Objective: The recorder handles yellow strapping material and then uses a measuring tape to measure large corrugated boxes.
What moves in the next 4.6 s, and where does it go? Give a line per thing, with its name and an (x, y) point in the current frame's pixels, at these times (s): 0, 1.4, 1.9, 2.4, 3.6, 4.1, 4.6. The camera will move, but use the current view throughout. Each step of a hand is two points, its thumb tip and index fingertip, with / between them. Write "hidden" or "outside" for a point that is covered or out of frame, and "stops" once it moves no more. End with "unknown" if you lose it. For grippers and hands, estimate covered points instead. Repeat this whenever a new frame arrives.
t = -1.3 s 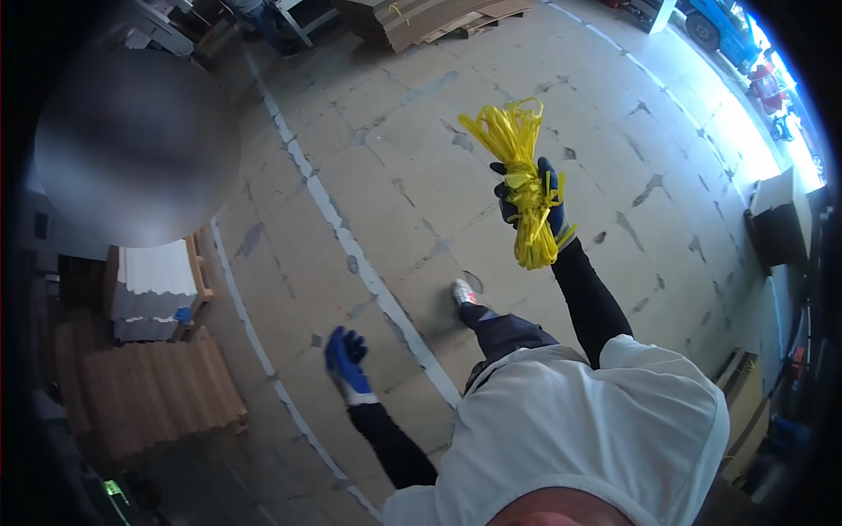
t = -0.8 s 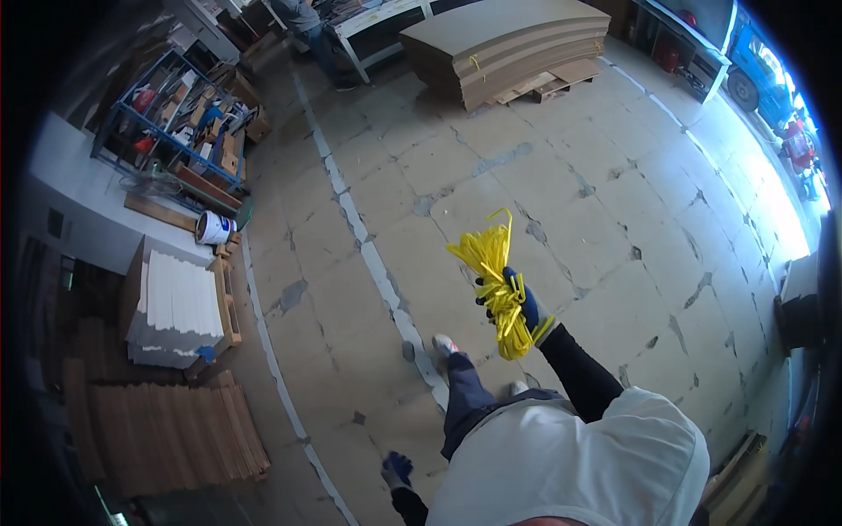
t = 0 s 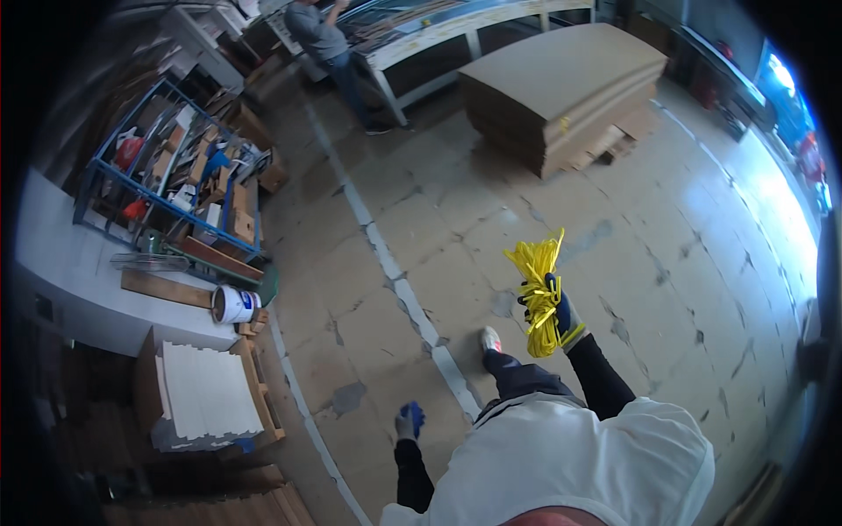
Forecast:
bundle of yellow strapping: (541, 293) (345, 102) (287, 96) (294, 78) (246, 47) (222, 76) (222, 90)
left hand: (410, 406)/(414, 408) (329, 221)/(329, 226) (309, 197)/(313, 201) (274, 145)/(276, 149) (247, 130)/(248, 133) (263, 133)/(267, 133) (261, 121)/(265, 122)
right hand: (548, 271)/(523, 280) (347, 94)/(340, 103) (289, 93)/(284, 99) (295, 73)/(292, 78) (248, 51)/(247, 52) (225, 73)/(223, 75) (221, 86)/(219, 89)

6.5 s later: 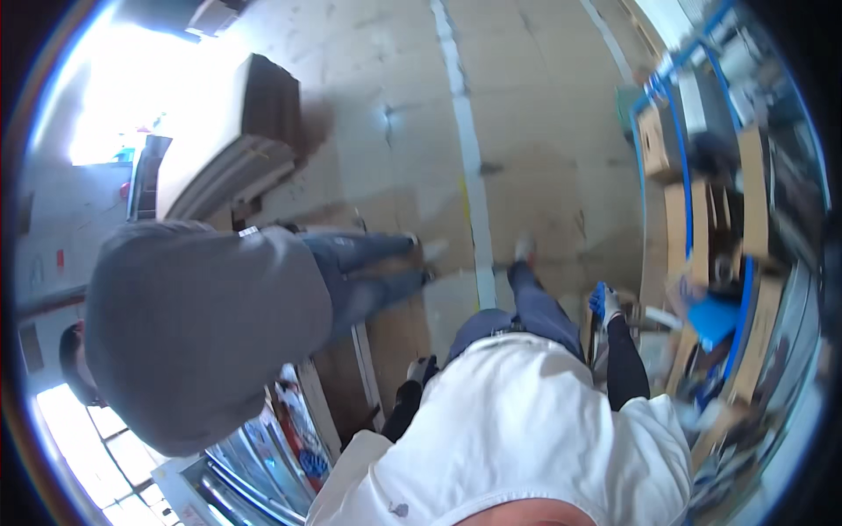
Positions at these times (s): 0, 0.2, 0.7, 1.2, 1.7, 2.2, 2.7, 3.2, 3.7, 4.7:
left hand: (435, 360)/(434, 364) (418, 278)/(421, 281) (445, 206)/(440, 218) (399, 12)/(399, 19) (378, 47)/(382, 52) (350, 10)/(354, 14) outside outside outside outside
right hand: (602, 292)/(599, 298) (536, 167)/(533, 173) (572, 127)/(573, 133) (547, 63)/(546, 67) outside outside outside outside outside outside

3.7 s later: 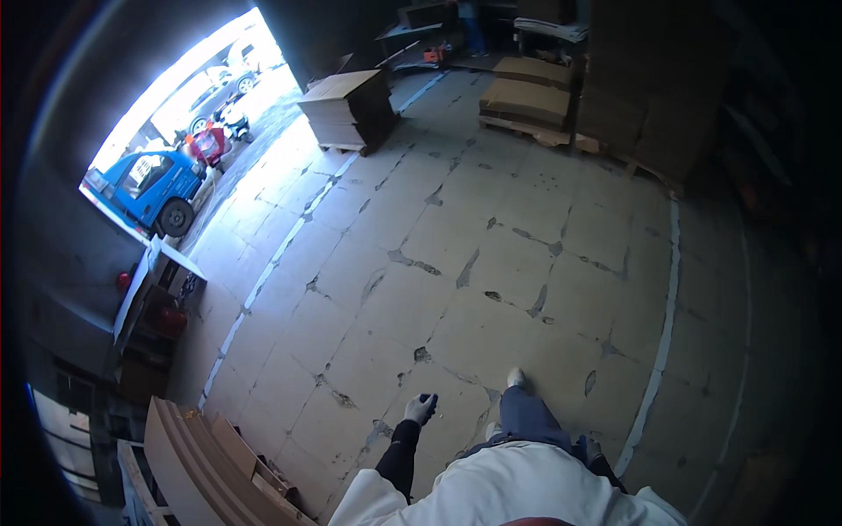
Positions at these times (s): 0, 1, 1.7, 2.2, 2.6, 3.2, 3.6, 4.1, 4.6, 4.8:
left hand: (433, 396)/(434, 400) (397, 248)/(397, 259) (385, 157)/(385, 164) (354, 130)/(356, 135) (340, 113)/(339, 124) (349, 106)/(342, 114) (346, 107)/(346, 115) (346, 107)/(343, 115) (347, 120)/(351, 128) (354, 122)/(357, 128)
right hand: (577, 436)/(574, 439) (498, 205)/(498, 210) (482, 151)/(480, 155) (451, 107)/(451, 112) (429, 86)/(433, 92) (377, 79)/(387, 80) (376, 80)/(384, 81) (377, 79)/(386, 79) (431, 97)/(432, 102) (434, 99)/(435, 103)

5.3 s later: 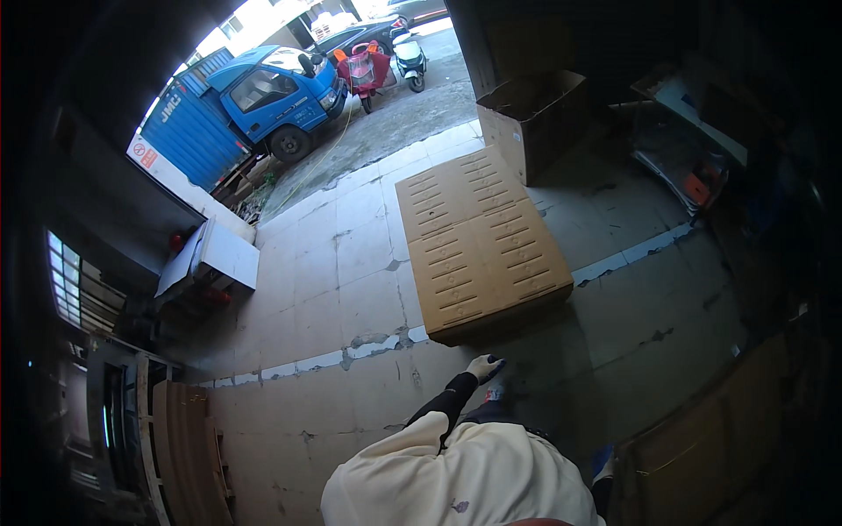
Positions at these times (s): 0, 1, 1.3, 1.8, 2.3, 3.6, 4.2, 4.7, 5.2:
single yellow tie strap: (670, 459) (670, 459) (670, 459) (670, 459) (670, 459) (679, 451) (682, 465) (677, 467) (701, 362)
left hand: (504, 361)/(498, 366) (501, 363)/(495, 367) (496, 370)/(489, 372) (507, 361)/(503, 363) (511, 359)/(508, 363) (638, 443)/(632, 441) (649, 459)/(641, 455) (650, 458)/(642, 456) (684, 331)/(669, 342)
right hand: (612, 446)/(607, 444) (608, 434)/(604, 436) (589, 452)/(583, 454) (586, 457)/(579, 458) (567, 484)/(556, 486) (640, 469)/(634, 466) (637, 473)/(634, 472) (646, 463)/(644, 463) (638, 474)/(634, 477)

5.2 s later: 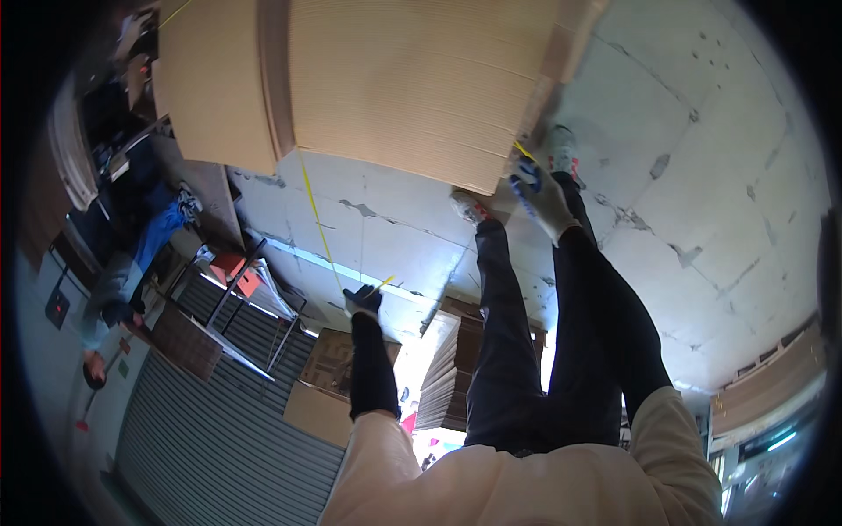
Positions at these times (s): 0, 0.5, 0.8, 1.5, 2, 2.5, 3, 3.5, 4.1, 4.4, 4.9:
single yellow tie strap: (326, 243) (315, 147) stops
stack of plain cardboard sheets: (410, 79) (408, 64) (403, 53) (404, 48) (454, 26) (433, 38) (259, 194) (174, 198) (162, 133) (178, 117) (224, 86)
left hand: (343, 287)/(368, 281) (380, 230)/(356, 218) (404, 167)/(435, 163) (400, 177)/(425, 163) (442, 181)/(473, 163) (474, 233)/(525, 211) (400, 253)/(440, 239) (332, 276)/(326, 237) (355, 267)/(312, 246) (364, 282)/(298, 259) (366, 283)/(278, 277)
right hand: (517, 180)/(525, 163) (484, 160)/(517, 154) (470, 175)/(491, 159) (461, 190)/(483, 165) (524, 192)/(529, 160) (546, 268)/(578, 225) (400, 310)/(462, 272) (358, 294)/(386, 266) (384, 268)/(379, 236) (397, 264)/(383, 246) (441, 241)/(440, 241)

